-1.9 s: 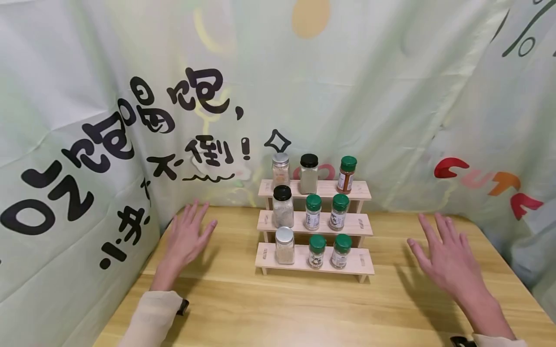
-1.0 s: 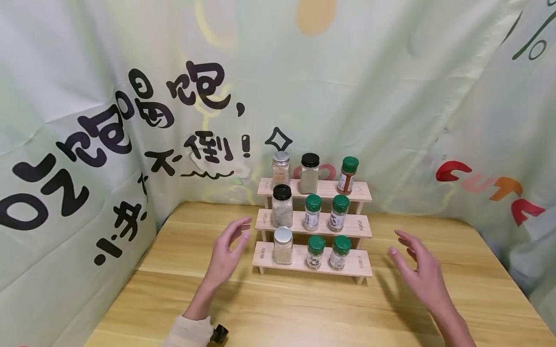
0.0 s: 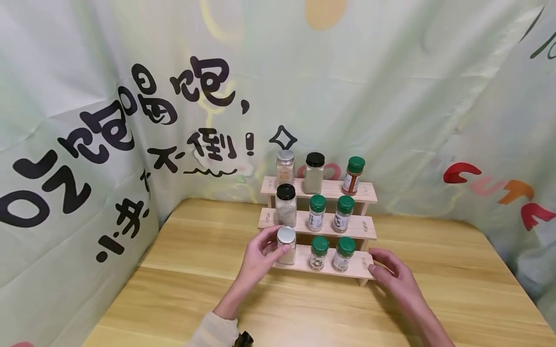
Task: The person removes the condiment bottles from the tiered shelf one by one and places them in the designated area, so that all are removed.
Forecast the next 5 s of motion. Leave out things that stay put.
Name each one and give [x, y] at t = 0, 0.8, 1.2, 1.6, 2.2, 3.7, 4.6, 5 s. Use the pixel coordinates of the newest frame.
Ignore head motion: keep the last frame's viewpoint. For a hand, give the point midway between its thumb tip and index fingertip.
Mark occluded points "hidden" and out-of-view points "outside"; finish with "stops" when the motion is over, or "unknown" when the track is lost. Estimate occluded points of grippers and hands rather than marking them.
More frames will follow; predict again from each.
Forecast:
silver-lidded glass jar of beige powder: [286, 247] [286, 246] [284, 247] [276, 244] [259, 235] [241, 228] [246, 214] [247, 212]
left hand: [291, 239] [291, 238] [290, 240] [282, 236] [264, 227] [242, 220] [249, 206] [250, 204]

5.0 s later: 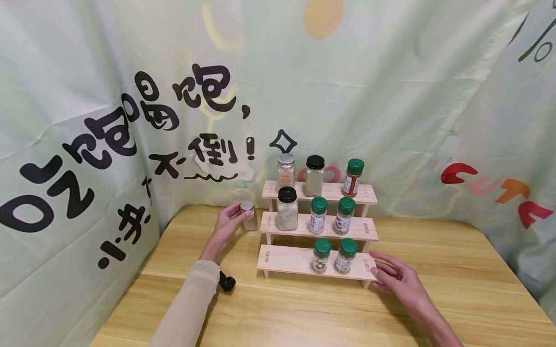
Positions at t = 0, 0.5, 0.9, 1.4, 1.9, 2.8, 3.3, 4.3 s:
left hand: [251, 208] [252, 208] [252, 207] [243, 204] [260, 217] [292, 236] [307, 242] [326, 246]

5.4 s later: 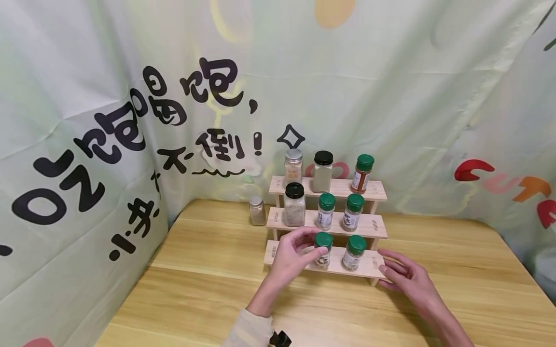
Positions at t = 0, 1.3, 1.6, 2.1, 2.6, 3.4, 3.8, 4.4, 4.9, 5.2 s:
small green-capped bottle of coarse spice: [322, 251] [293, 237] [283, 234] [268, 228] [252, 221] [233, 211] [234, 210] stops
left hand: [330, 242] [298, 227] [287, 224] [269, 218] [252, 211] [232, 202] [233, 202] [235, 203] [235, 203] [230, 201]

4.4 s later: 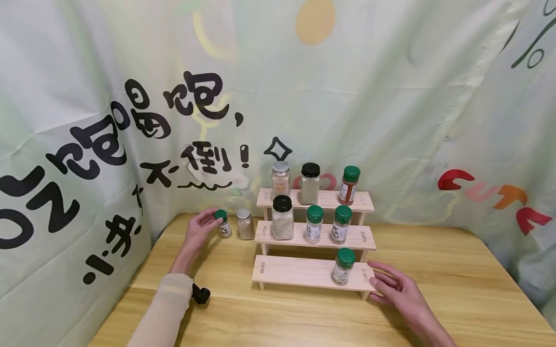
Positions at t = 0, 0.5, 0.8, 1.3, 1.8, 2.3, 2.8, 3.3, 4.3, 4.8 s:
left hand: [223, 216] [222, 216] [217, 213] [220, 218] [255, 236] [286, 249] [310, 255] [333, 255] [357, 257] [353, 258]

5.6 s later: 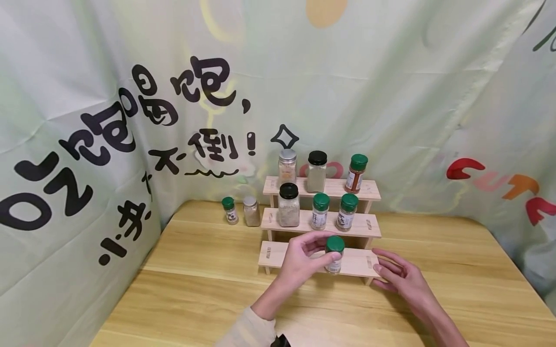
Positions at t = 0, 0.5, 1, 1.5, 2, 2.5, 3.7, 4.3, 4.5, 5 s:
green-capped spice bottle with white label: [334, 254] [313, 251] [291, 239] [262, 224] [240, 216] [221, 213] [212, 207] stops
left hand: [343, 247] [321, 242] [297, 228] [266, 212] [242, 205] [222, 202] [212, 196] [212, 200] [213, 199] [203, 192]

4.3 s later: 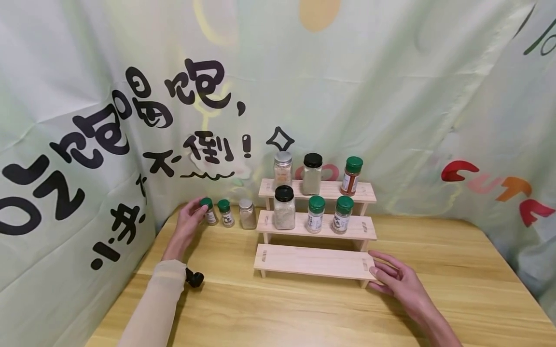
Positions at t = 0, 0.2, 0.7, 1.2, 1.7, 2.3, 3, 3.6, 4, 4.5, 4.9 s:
left hand: [208, 202] [208, 202] [198, 194] [212, 196] [235, 202] [253, 208] [271, 207] [288, 194] [289, 194] [289, 195] [280, 199]

